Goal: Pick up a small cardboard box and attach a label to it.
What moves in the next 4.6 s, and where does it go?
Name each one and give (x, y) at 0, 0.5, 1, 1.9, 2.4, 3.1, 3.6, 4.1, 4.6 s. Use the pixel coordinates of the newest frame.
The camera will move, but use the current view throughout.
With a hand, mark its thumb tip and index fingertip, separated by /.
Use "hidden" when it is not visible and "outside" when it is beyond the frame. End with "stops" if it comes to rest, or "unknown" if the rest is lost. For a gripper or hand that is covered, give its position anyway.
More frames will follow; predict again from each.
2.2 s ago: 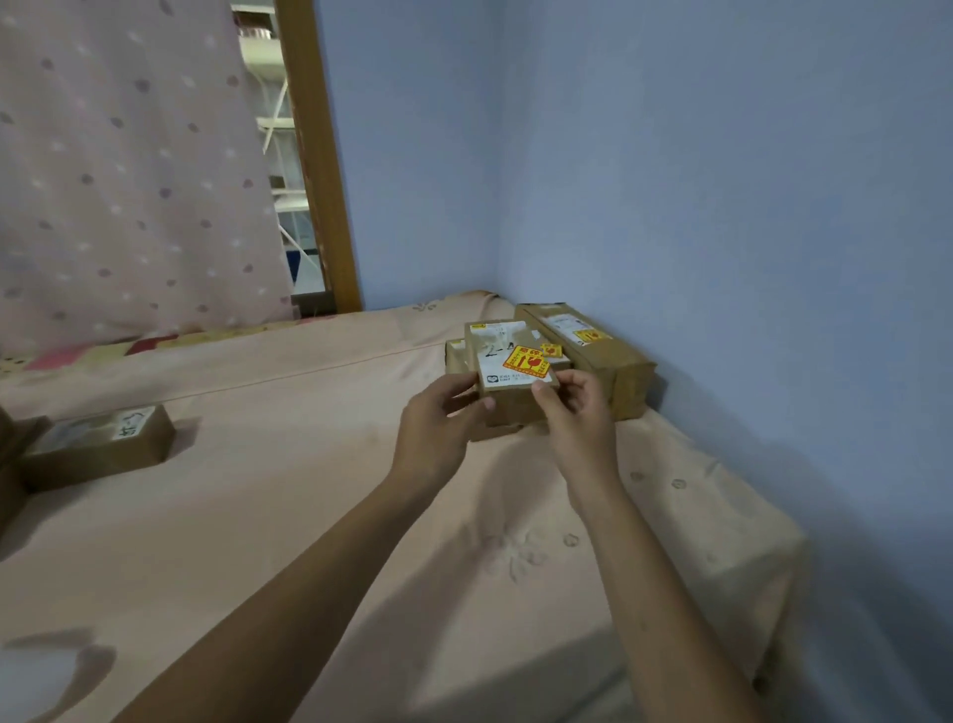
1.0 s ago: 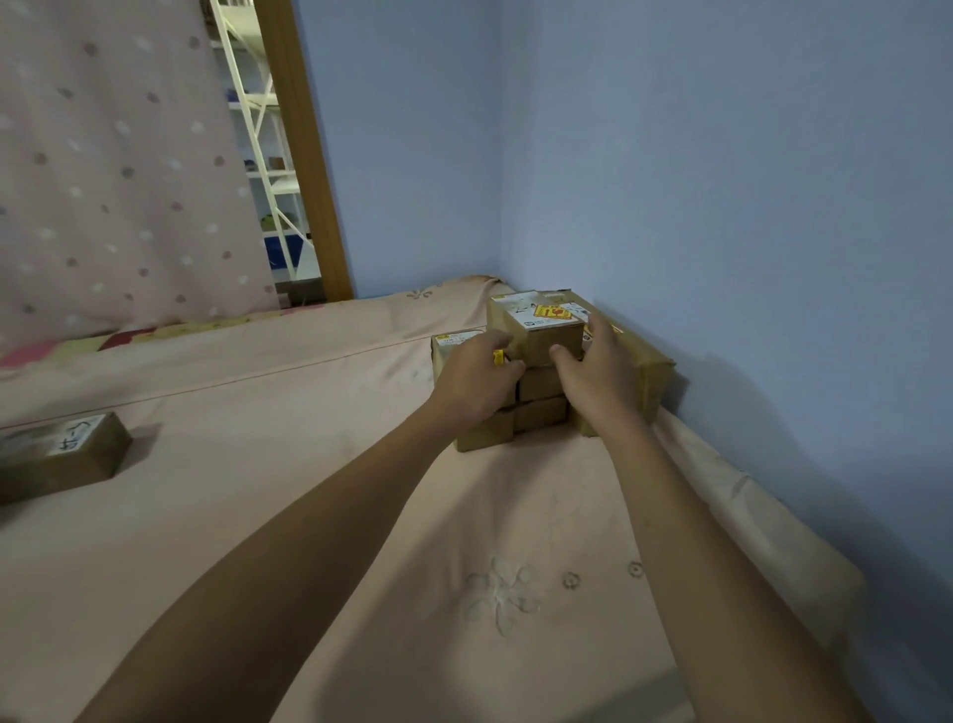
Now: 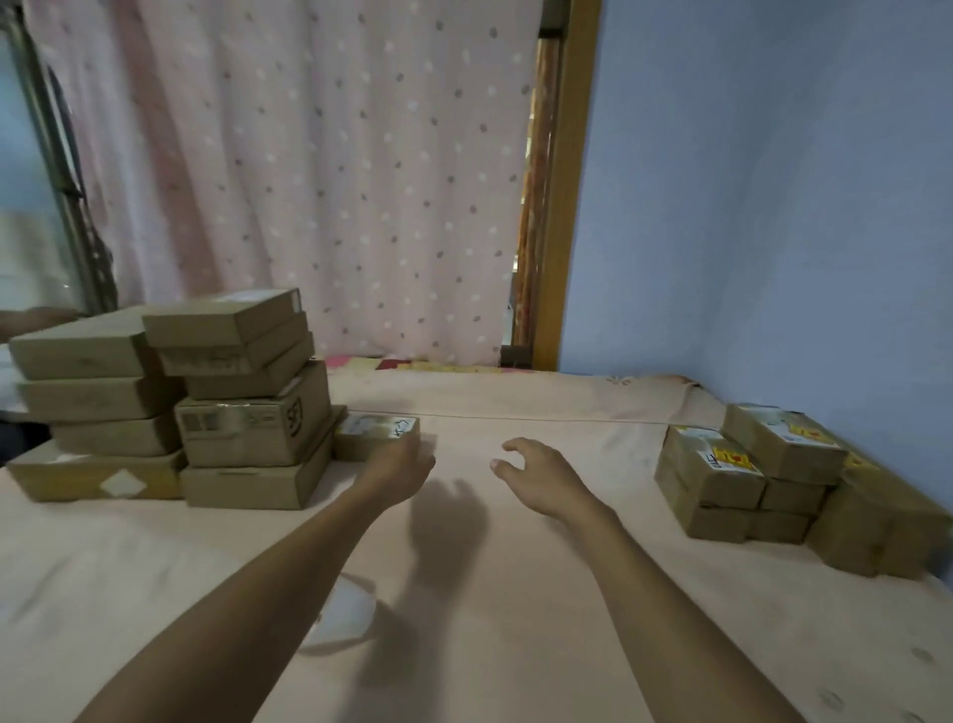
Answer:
small cardboard box with handwritten white label: (374, 437) (374, 437) (376, 434) (460, 470) (450, 587) stops
roll of yellow stickers with white backing: (309, 587) (309, 587) (309, 587) (309, 587) (309, 587) (303, 577) (291, 552) (278, 552) (271, 552)
left hand: (429, 452)/(418, 452) (376, 425)/(383, 442) (370, 430)/(372, 441) (428, 532)/(438, 480) (398, 630)/(413, 577) (284, 609)/(298, 588) (271, 557)/(278, 545) (271, 584)/(273, 559) (276, 575)/(269, 563)
right hand: (494, 459)/(505, 445) (398, 446)/(418, 431) (393, 432)/(414, 408) (474, 507)/(491, 497) (479, 610)/(498, 609) (343, 606)/(353, 586) (283, 588)/(299, 521) (291, 576)/(305, 505) (278, 565)/(292, 539)

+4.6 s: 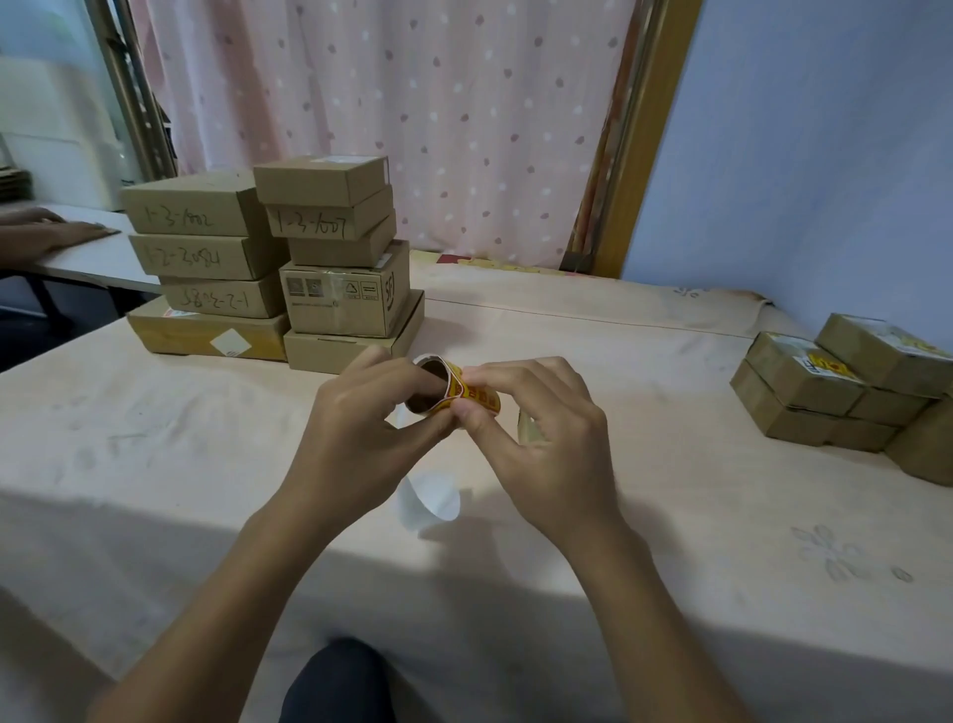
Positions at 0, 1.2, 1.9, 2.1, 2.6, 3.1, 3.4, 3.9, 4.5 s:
small cardboard box with handwritten white label: (530, 426) (530, 426) (530, 426) (530, 426) (596, 444) (626, 447) (752, 426) (862, 344) (832, 342)
roll of yellow stickers with white backing: (450, 388) (413, 428) stops
yellow and red fragile sticker: (474, 395) (600, 414) (576, 449) (577, 447) (577, 448) (603, 447) (723, 429) (859, 336) (858, 334)
left hand: (458, 407)/(446, 398) (412, 431)/(407, 426) (513, 436)/(516, 434) (561, 456)/(564, 452) (567, 475)/(564, 452) (589, 478)/(574, 437) (710, 466)/(681, 417) (849, 365)/(820, 329) (849, 356)/(814, 325)
right hand: (465, 397)/(470, 378) (639, 415)/(624, 412) (598, 441)/(593, 434) (591, 443)/(585, 434) (601, 449)/(588, 435) (608, 463)/(596, 445) (731, 466)/(748, 432) (873, 365)/(896, 350) (871, 383)/(887, 365)

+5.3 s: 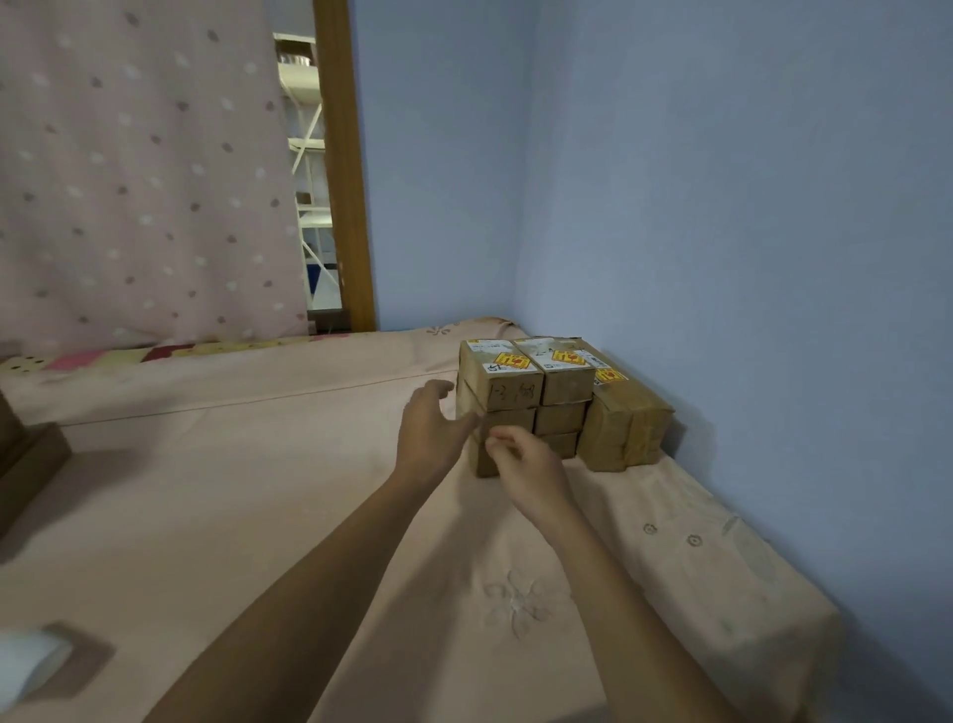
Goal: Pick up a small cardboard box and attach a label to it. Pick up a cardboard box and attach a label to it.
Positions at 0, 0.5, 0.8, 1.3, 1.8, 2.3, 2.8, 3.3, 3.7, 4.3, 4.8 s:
left hand: (477, 410)/(451, 387) (121, 443)/(113, 398) outside outside outside outside (57, 626)/(12, 583) (54, 668)/(29, 607) outside outside outside
right hand: (491, 437)/(489, 430) (169, 422)/(203, 396) outside outside outside outside/(39, 306) (238, 581)/(249, 518) (248, 599)/(254, 542) (314, 506)/(322, 517) (313, 535)/(336, 524) (251, 542)/(252, 530)

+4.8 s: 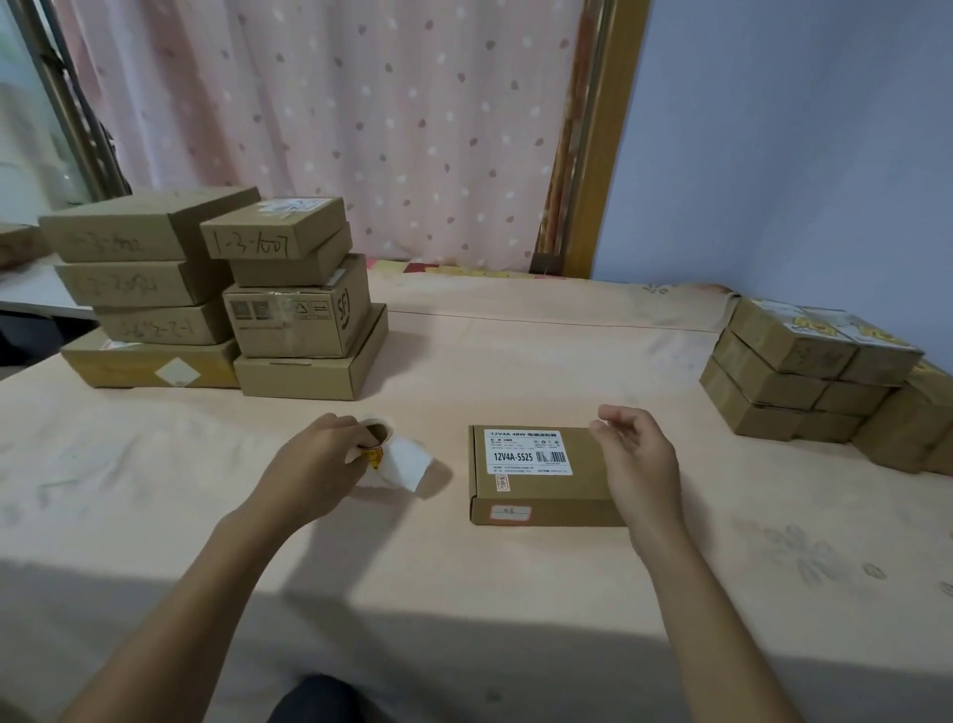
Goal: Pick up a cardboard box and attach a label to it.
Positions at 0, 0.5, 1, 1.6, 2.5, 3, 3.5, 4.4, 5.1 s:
roll of yellow stickers with white backing: (371, 446) (393, 393) (397, 391) (385, 392) (391, 397) (390, 393) (374, 406) (368, 451) (368, 451)
yellow and red fragile sticker: hidden hidden hidden (410, 391) (415, 398) (424, 393) (540, 384) (605, 465) (614, 473)
left hand: (358, 458)/(372, 447) (386, 383)/(388, 382) (388, 423)/(388, 398) (393, 428)/(384, 405) (397, 427)/(388, 406) (369, 421)/(362, 410) (368, 407)/(360, 405) (477, 459)/(481, 460) (601, 527)/(610, 489)
right hand: (599, 422)/(599, 413) (394, 431)/(402, 376) (415, 412)/(420, 354) (421, 414)/(429, 399) (420, 423)/(431, 400) (447, 422)/(455, 403) (568, 405)/(568, 383) (617, 452)/(615, 446) (618, 468)/(618, 460)

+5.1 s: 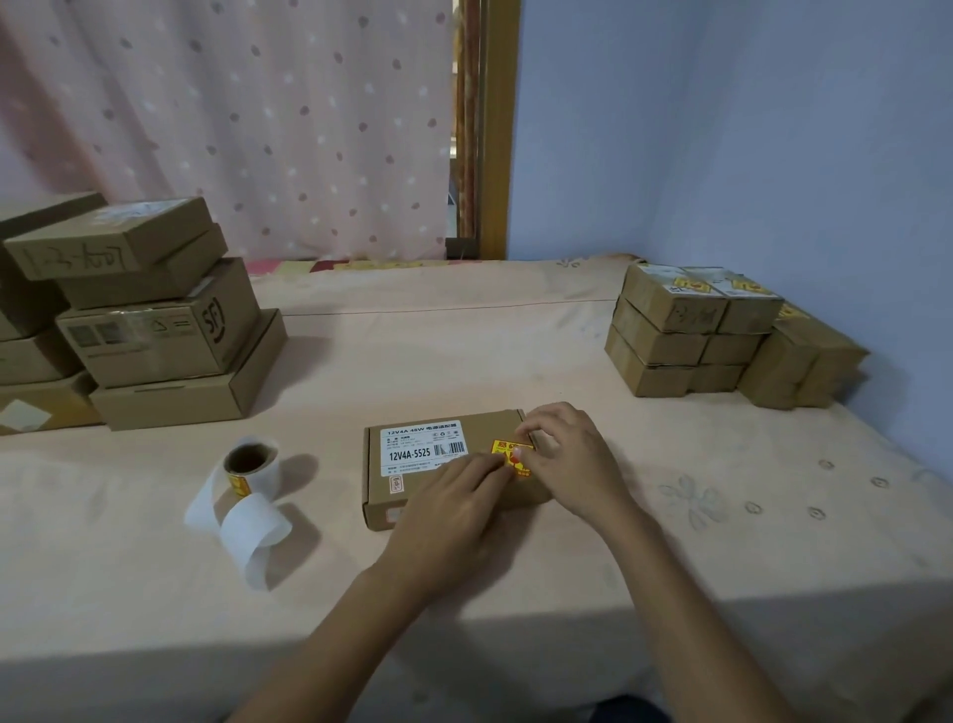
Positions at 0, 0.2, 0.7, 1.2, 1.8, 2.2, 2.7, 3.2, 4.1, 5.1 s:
flat cardboard box with 12V4A-5525 label: (454, 465) (454, 465) (464, 464) (587, 424) (909, 351) (903, 328) (829, 315) (801, 300) stops
yellow and red fragile sticker: (512, 456) (512, 458) (513, 459) (642, 438) outside (922, 336) (848, 319) (836, 312) hidden hidden
left hand: (501, 512)/(508, 473) (492, 511)/(504, 474) (401, 478)/(384, 468) (508, 437)/(471, 399) (729, 407)/(728, 396) (719, 476)/(701, 485) (702, 479)/(689, 485) (701, 475)/(691, 484) (313, 357)/(307, 338) (44, 257)/(8, 232)
right hand: (518, 450)/(518, 441) (526, 448)/(523, 443) (538, 451)/(539, 440) (674, 437)/(673, 428) outside (937, 341)/(940, 359) (858, 323)/(871, 337) (848, 326)/(839, 352) (407, 316)/(410, 300) (65, 278)/(112, 217)

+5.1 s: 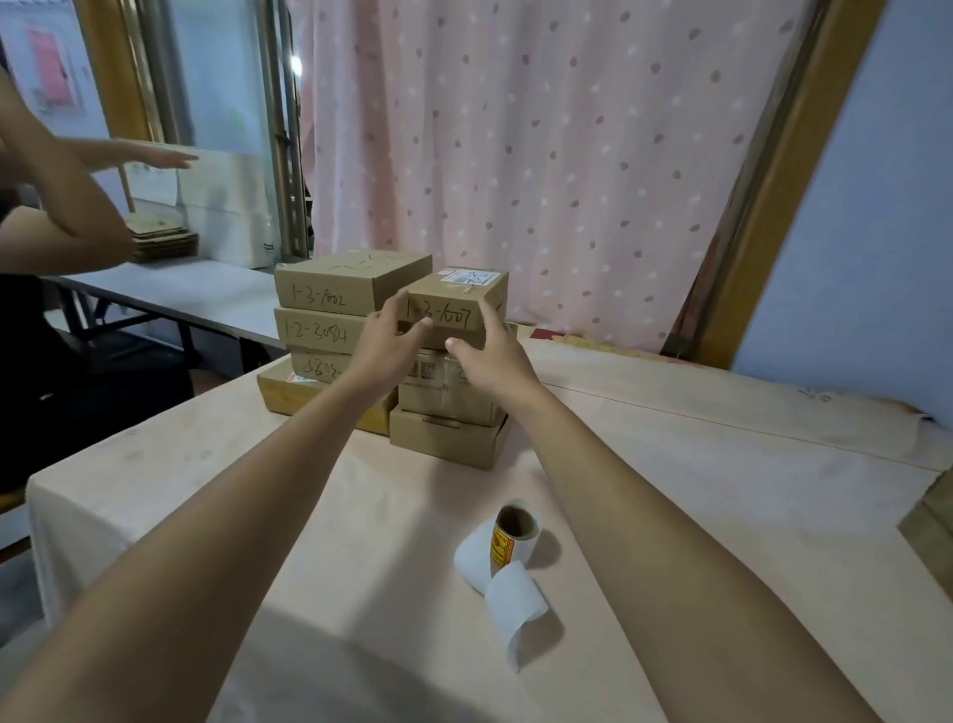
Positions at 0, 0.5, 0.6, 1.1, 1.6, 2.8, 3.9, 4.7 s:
roll of yellow stickers with white backing: (512, 540) (512, 540) (512, 540) (512, 540) hidden (518, 523) (604, 484) (613, 468)
flat cardboard box marked 1-3-1007: (454, 298) (455, 294) (457, 293) (508, 288) (668, 483) (761, 641) stops
left hand: (433, 314)/(407, 288) (436, 307)/(397, 286) (435, 305)/(401, 286) (468, 320)/(452, 333) (574, 426)/(548, 408) (533, 524)/(553, 525) (612, 464)/(593, 481) (631, 510)/(621, 488)
right hand: (447, 335)/(480, 292) (463, 336)/(480, 303) (462, 332)/(477, 304) (545, 332)/(559, 349) (807, 493)/(823, 493) (817, 593)/(821, 574) (620, 518)/(633, 462) (649, 509)/(656, 474)

